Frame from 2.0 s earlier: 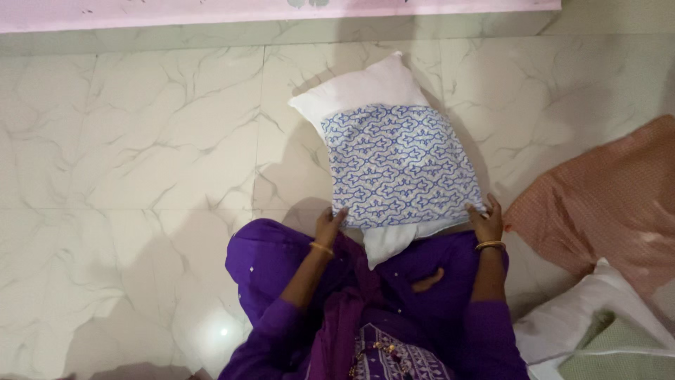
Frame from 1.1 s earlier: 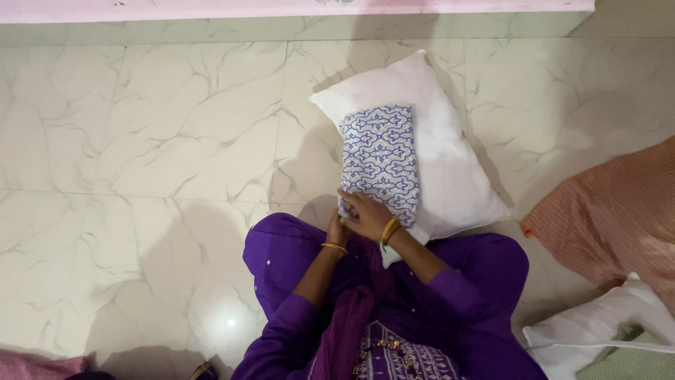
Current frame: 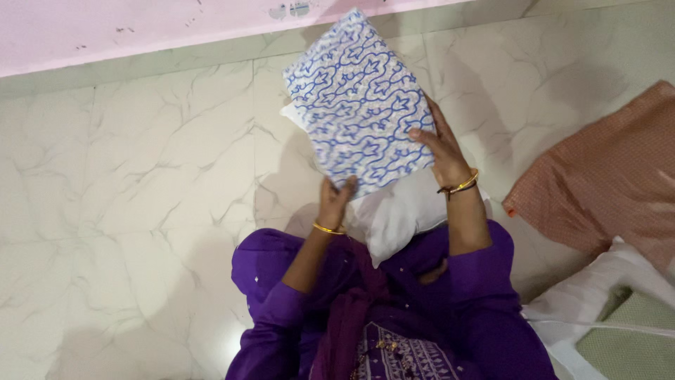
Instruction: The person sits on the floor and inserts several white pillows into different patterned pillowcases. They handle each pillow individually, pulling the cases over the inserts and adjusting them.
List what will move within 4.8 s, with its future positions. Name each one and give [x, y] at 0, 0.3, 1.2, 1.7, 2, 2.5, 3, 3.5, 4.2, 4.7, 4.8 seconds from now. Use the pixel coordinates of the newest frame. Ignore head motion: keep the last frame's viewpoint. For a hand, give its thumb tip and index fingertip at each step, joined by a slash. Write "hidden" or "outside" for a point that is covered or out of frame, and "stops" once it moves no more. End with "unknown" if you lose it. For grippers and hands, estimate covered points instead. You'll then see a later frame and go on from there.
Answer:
blue and white patterned pillowcase: [361, 106] [378, 137] [368, 134] [368, 134] [371, 137] [345, 160] [412, 158] outside outside outside outside
white pillow: [395, 206] [390, 158] [387, 154] [388, 154] [383, 173] [375, 206] [409, 194] [615, 145] [649, 242] [646, 231] [639, 226]
brown striped pillowcase: [603, 179] [603, 179] [646, 156] [647, 159] [626, 156] outside stops
left hand: [352, 181]/[350, 170] [371, 201]/[357, 188] [378, 190]/[335, 175] [378, 188]/[359, 183] [371, 193]/[365, 183] [327, 220]/[326, 194] [384, 204]/[376, 178] [423, 188]/[422, 150] [366, 218]/[364, 210] stops
right hand: [414, 138]/[420, 100] [455, 186]/[478, 169] [599, 205]/[594, 223] [508, 197]/[513, 203] [469, 195]/[469, 195] [443, 204]/[424, 201] [453, 193]/[439, 189] [630, 206]/[616, 186] [631, 281]/[619, 271] [621, 261]/[610, 250] [615, 255]/[606, 245]

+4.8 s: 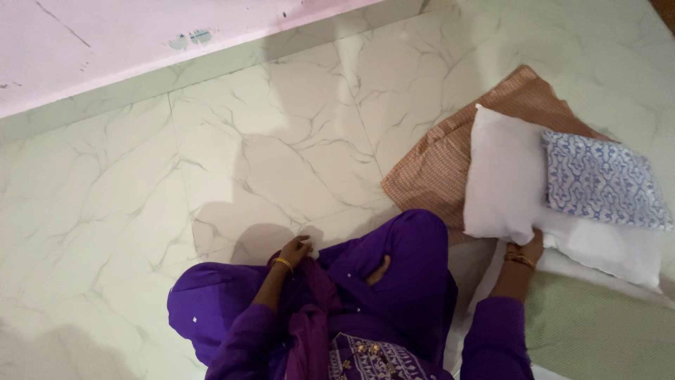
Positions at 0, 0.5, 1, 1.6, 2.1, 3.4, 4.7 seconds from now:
blue and white patterned pillowcase: [603, 180] [474, 127] [313, 171] [310, 166] [301, 176] [280, 216] [287, 174]
white pillow: [548, 195] [410, 130] [324, 182] [302, 180] stops
left hand: [315, 239]/[313, 231] [281, 219]/[289, 212] [240, 211]/[232, 199] [254, 199]/[250, 194] [262, 210]/[258, 206] [265, 253]/[264, 244] [140, 123]/[104, 117]
right hand: [536, 225]/[528, 217] [414, 190]/[408, 180] [299, 264]/[294, 261] [362, 171]/[371, 148] [338, 207]/[345, 193] [317, 239]/[317, 233] [417, 177]/[420, 165]

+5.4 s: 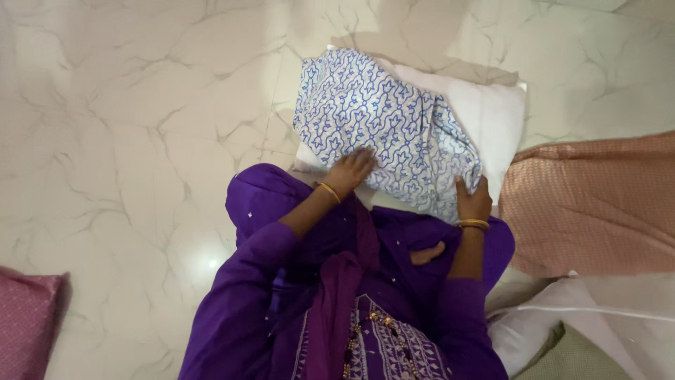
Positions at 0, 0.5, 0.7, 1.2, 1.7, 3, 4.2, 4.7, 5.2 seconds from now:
blue and white patterned pillowcase: [385, 129] [459, 158] [422, 106] [388, 68] [344, 97] [320, 89] [312, 86] [310, 71] [316, 77]
white pillow: [454, 121] [454, 121] [454, 121] [454, 121] [445, 141] [471, 150] [472, 124] [418, 163] [437, 167]
left hand: [361, 169]/[373, 157] [321, 116]/[335, 94] [265, 63]/[276, 49] [196, 58]/[208, 33] [355, 138]/[352, 125] [319, 143]/[321, 129] [336, 151]/[332, 132] [324, 135]/[325, 130] [328, 128]/[333, 132]
right hand: [457, 178]/[482, 175] [507, 147]/[496, 137] [534, 93]/[527, 80] [467, 115]/[481, 97] [472, 152]/[492, 139] [531, 207]/[551, 207] [462, 151]/[467, 118] [376, 216]/[355, 187] [351, 137]/[354, 120]

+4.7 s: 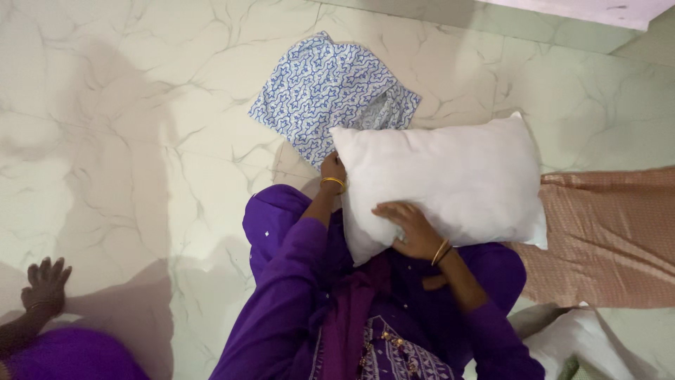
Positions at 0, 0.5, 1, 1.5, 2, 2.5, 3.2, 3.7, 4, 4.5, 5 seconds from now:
blue and white patterned pillowcase: [329, 95] [336, 102] [373, 123] [415, 118] [393, 111] [366, 157] [362, 155] [355, 165] [355, 152] [345, 158] [343, 152]
white pillow: [438, 190] [454, 193] [473, 192] [499, 194] [494, 180] [491, 186] [474, 184] [467, 193] [471, 198] [490, 194] [482, 201]
left hand: [340, 156]/[341, 151] [345, 150]/[349, 154] [355, 194]/[356, 170] [397, 213]/[397, 206] [381, 204]/[379, 200] [405, 250]/[398, 244] [399, 243]/[404, 233] [401, 261]/[404, 244] [390, 175]/[381, 154] [381, 141]/[384, 130] [403, 140]/[407, 132]
right hand: [394, 240]/[374, 211] [369, 160]/[372, 144] [422, 133]/[425, 128] [429, 138]/[451, 126] [409, 210]/[395, 179] [376, 172]/[378, 158] [442, 132]/[459, 113] [428, 151]/[445, 143] [431, 159]/[442, 157] [425, 185]/[429, 161] [404, 230]/[406, 205]

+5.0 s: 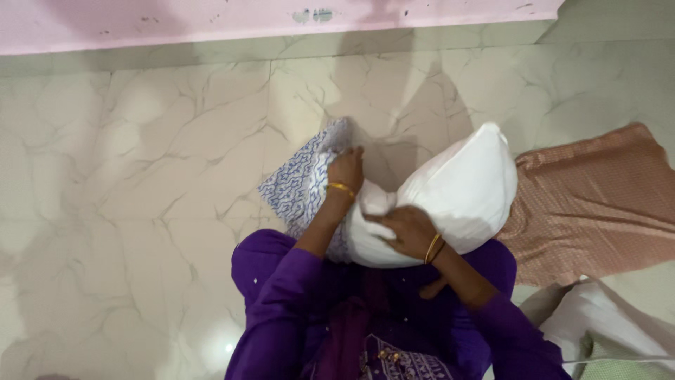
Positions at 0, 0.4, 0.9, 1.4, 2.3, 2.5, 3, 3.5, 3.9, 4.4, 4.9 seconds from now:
blue and white patterned pillowcase: [308, 185] [306, 185] [327, 201] [360, 160] [348, 152] [324, 173] [302, 170] [322, 183] [301, 185] [298, 184] [293, 189]
white pillow: [438, 206] [426, 197] [435, 203] [451, 192] [437, 175] [415, 180] [397, 179] [409, 190] [398, 189] [394, 198] [405, 213]
left hand: [361, 162]/[363, 154] [361, 178]/[358, 175] [401, 218]/[400, 215] [339, 209]/[329, 193] [356, 215]/[349, 208] [376, 230]/[372, 216] [343, 208]/[340, 198] [383, 241]/[380, 234] [358, 218]/[349, 188] [332, 196]/[331, 172] [367, 190]/[367, 179]
right hand: [376, 249]/[372, 223] [365, 209]/[367, 176] [373, 222]/[378, 213] [406, 168]/[413, 164] [385, 198]/[375, 174] [371, 189]/[365, 172] [347, 205]/[339, 191] [343, 229]/[336, 217] [370, 174]/[365, 168] [374, 156]/[384, 145] [356, 233]/[352, 201]

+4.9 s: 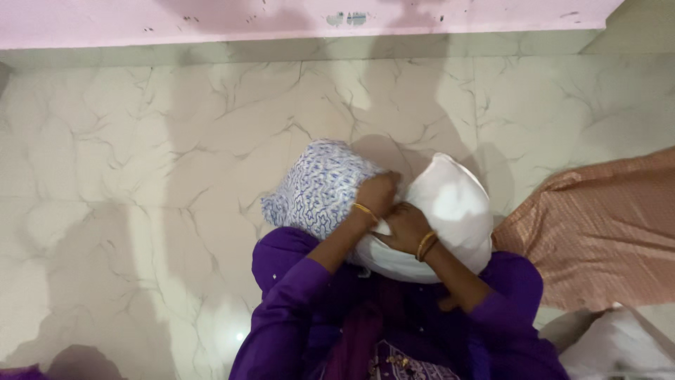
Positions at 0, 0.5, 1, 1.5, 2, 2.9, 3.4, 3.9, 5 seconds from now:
blue and white patterned pillowcase: [320, 190] [378, 163] [415, 121] [394, 148] [383, 147] [350, 174] [345, 164] [308, 157] [373, 134]
white pillow: [432, 222] [473, 219] [449, 230] [451, 224] [455, 210] [444, 204] [437, 210] [381, 219] [406, 211]
left hand: [394, 196]/[394, 185] [402, 222]/[409, 198] [380, 227]/[379, 215] [376, 223]/[371, 217] [394, 234]/[388, 230] [406, 272]/[398, 273] [404, 215]/[405, 188] [366, 177]/[373, 157] [351, 202]/[340, 189]
right hand: [380, 238]/[377, 205] [432, 194]/[437, 176] [474, 160]/[480, 152] [417, 216]/[432, 192] [392, 202]/[399, 179] [373, 243]/[370, 218] [464, 185]/[469, 185] [410, 224]/[417, 204] [442, 210]/[427, 205]

